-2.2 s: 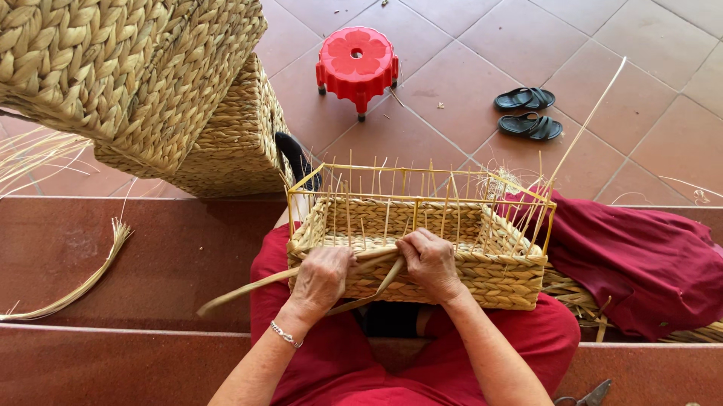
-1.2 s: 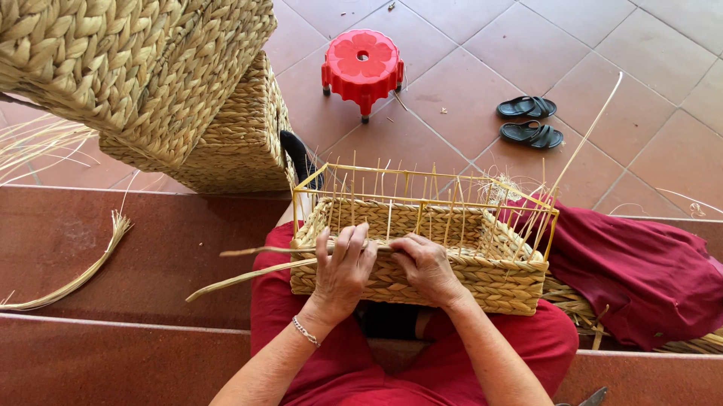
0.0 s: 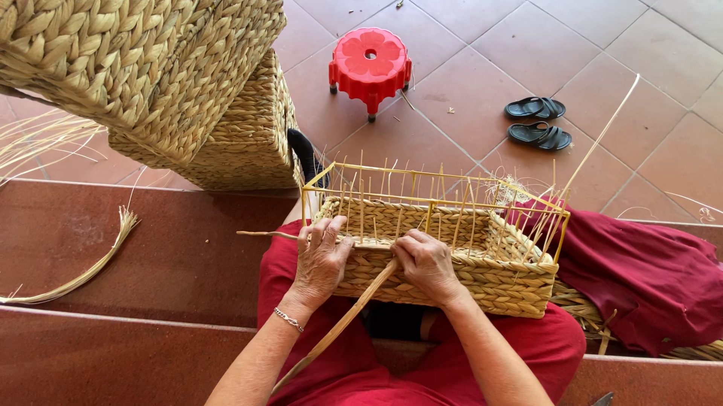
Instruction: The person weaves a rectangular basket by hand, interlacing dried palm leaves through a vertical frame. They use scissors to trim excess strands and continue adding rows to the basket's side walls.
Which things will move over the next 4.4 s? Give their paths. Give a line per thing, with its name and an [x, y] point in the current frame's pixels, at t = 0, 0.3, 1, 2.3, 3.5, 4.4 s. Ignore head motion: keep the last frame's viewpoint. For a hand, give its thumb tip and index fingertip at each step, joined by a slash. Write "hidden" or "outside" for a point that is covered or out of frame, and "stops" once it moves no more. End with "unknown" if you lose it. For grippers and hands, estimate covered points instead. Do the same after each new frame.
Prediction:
dark metal scissors: [603, 400] [603, 400] [603, 400] [603, 400] outside [643, 312]
long thin pale reed strip: [600, 138] [600, 138] [600, 138] [600, 138] [600, 138] [557, 102]
dried palm leaf strand: [337, 328] [336, 327] [252, 247] [315, 321] [328, 300] [328, 300]
dried palm leaf strand: [277, 235] [276, 285] [272, 262] [243, 280] [261, 244] [261, 244]
left hand: [349, 251]/[350, 239] [350, 255]/[347, 251] [349, 251]/[354, 239] [333, 255]/[324, 255] [418, 209]/[417, 204] [540, 184]/[535, 184]
right hand: [393, 250]/[396, 247] [395, 238]/[399, 238] [390, 251]/[387, 240] [384, 240]/[387, 243] [571, 404]/outside [558, 306]/[584, 276]

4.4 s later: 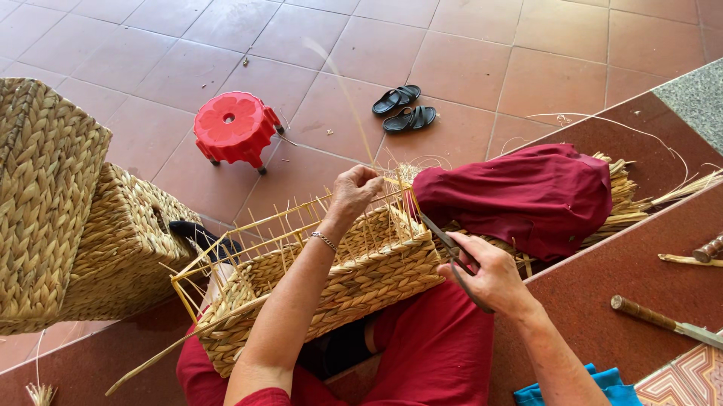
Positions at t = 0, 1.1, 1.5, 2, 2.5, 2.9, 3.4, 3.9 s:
unfinished rectangular woven basket: [322, 268] [322, 268] [322, 268] [337, 267] stops
dark metal scissors: [454, 255] [415, 222] [520, 301] [507, 333] stops
long thin pale reed strip: [351, 107] [318, 91] [224, 180] [205, 208] [213, 201] [204, 214] [232, 205] [232, 205]
dried palm leaf strand: [246, 374] [246, 374] [246, 374] [246, 374] [246, 374] [255, 364] [258, 369] [194, 369]
dried palm leaf strand: [175, 344] [175, 344] [175, 344] [175, 344] [175, 344] [175, 344] [168, 376] [217, 401]
left hand: [387, 173]/[385, 174] [370, 147]/[365, 144] [272, 247]/[270, 245] [267, 280]/[266, 280] [279, 273]/[276, 274] [279, 276]/[276, 276] [252, 316]/[251, 315] [274, 337]/[272, 319]
right hand: [440, 270]/[450, 232] [405, 228]/[422, 217] [513, 299]/[524, 279] [505, 317]/[515, 307] [431, 287]/[435, 278] [284, 292]/[287, 279] [288, 288]/[290, 287] [294, 284]/[279, 259]

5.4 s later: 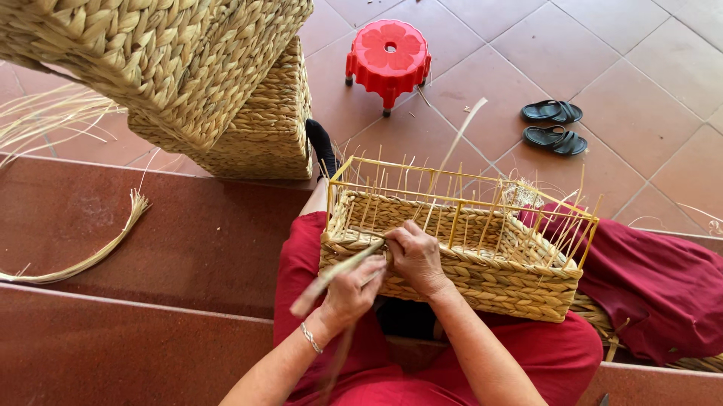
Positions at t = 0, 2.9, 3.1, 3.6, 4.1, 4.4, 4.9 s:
unfinished rectangular woven basket: [454, 246] [472, 247] [472, 247] [461, 246] stops
dried palm leaf strand: [337, 273] [361, 303] [361, 303] [335, 309] [342, 296] [375, 263] [263, 266]
dried palm leaf strand: [341, 350] [405, 260] [405, 260] hidden hidden hidden hidden
wide dried palm leaf strand: hidden [360, 308] [263, 349] [260, 239] [286, 239] [280, 240] [264, 240]
left hand: [379, 269]/[383, 252] [423, 215]/[442, 204] [336, 190]/[331, 168] [352, 244]/[352, 237] [384, 245]/[383, 236] [384, 256]/[383, 242] [338, 243]/[339, 234]

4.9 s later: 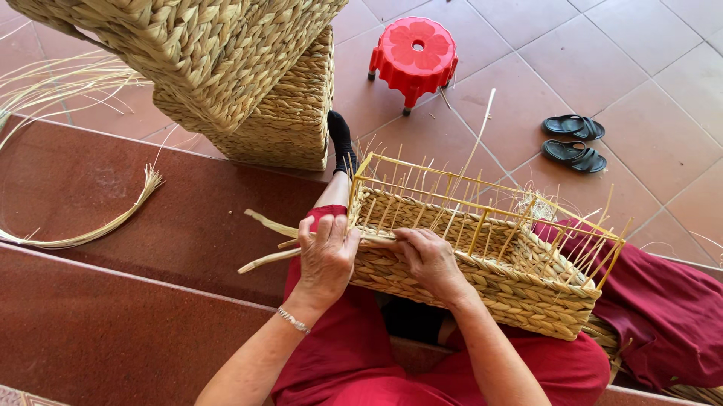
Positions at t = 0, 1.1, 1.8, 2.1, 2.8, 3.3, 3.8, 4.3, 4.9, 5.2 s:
dried palm leaf strand: [282, 256] [286, 226] [301, 232] [276, 218] [328, 214] [327, 287] [325, 285] [330, 204] [316, 199] [282, 205]
wide dried palm leaf strand: [280, 229] [348, 272] [285, 256] [261, 223] [291, 183] [258, 229] [268, 234] [268, 238] [269, 282] [335, 252]
left hand: [354, 239]/[356, 230] [347, 235]/[347, 224] [346, 248]/[349, 242] [362, 240]/[366, 230] [367, 246]/[368, 246] [346, 234]/[338, 225] [336, 276]/[345, 231] [356, 232]/[356, 218] [363, 237]/[363, 234] [346, 228]/[337, 222]
right hand: [401, 243]/[396, 232] [390, 236]/[392, 237] [389, 243]/[382, 229] [386, 235]/[385, 228] [384, 235]/[384, 223] [380, 230]/[383, 232] [379, 226]/[384, 211] [375, 235]/[372, 228] [368, 227]/[368, 223] [366, 231]/[367, 229]

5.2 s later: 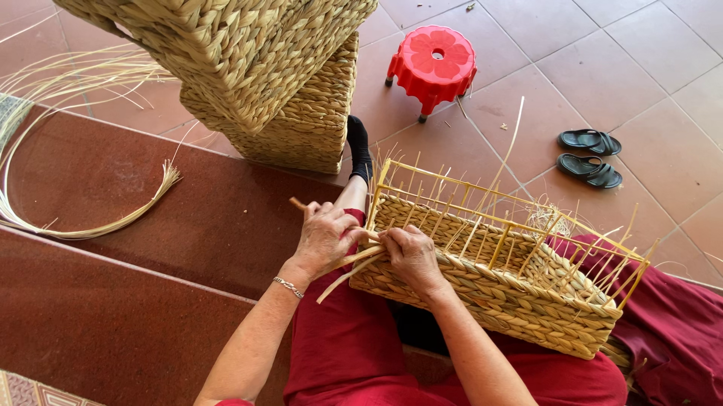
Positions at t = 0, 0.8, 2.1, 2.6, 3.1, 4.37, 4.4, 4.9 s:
dark metal scissors: hidden hidden outside [500, 266] [475, 241] hidden hidden hidden
long thin pale reed strip: [506, 158] [506, 158] [477, 133] [498, 128] [508, 125] hidden hidden hidden
dried palm leaf strand: [305, 209] [340, 210] stops
left hand: [365, 234]/[356, 228] [416, 216]/[420, 205] [459, 178]/[459, 172] [476, 181]/[475, 175] [478, 183]/[475, 178] [367, 233]/[370, 231] [368, 233]/[371, 231] [375, 231]/[374, 228]
right hand: [385, 238]/[385, 236] [611, 397]/[614, 393] outside [484, 292]/[515, 249] [464, 252]/[487, 220] [590, 379]/[605, 375] [591, 379]/[606, 375] [497, 318]/[501, 310]

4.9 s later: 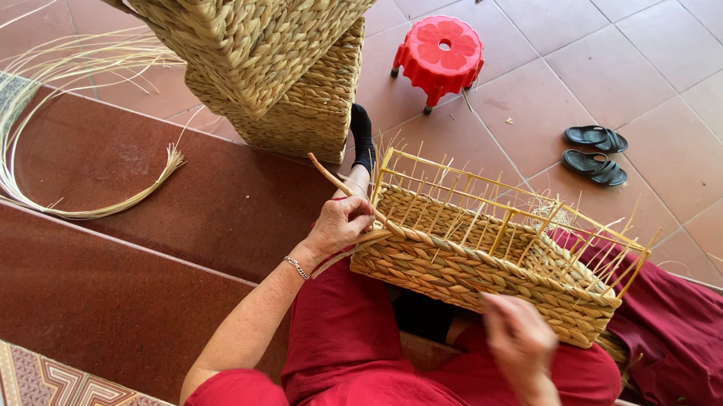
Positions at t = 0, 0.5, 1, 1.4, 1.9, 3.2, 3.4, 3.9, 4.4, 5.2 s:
dried palm leaf strand: [341, 186] [338, 187] [334, 180] [303, 200] [322, 230] [345, 244] [346, 242] [341, 248] [345, 256] [348, 250]
wide dried palm leaf strand: [364, 238] [347, 243] [351, 237] [346, 237] [342, 238] hidden hidden hidden hidden hidden
long tapered palm leaf strand: hidden hidden hidden hidden hidden [340, 145] [334, 124] [421, 177] [324, 170] [325, 189]
left hand: [374, 217]/[374, 214] [375, 221]/[373, 215] [386, 215]/[383, 211] [366, 219]/[361, 209] [361, 251]/[350, 233] [371, 203]/[380, 193] [380, 198]/[393, 185] [356, 198]/[361, 187] [282, 193]/[326, 207] [353, 199]/[364, 207]
right hand: [493, 306]/[498, 298] [388, 240]/[383, 233] [389, 230]/[393, 222] [382, 223]/[386, 222] [384, 221]/[400, 212] [385, 211]/[386, 206] [380, 211]/[380, 209] [392, 220]/[389, 214] [393, 223]/[396, 218] [388, 218]/[388, 213]

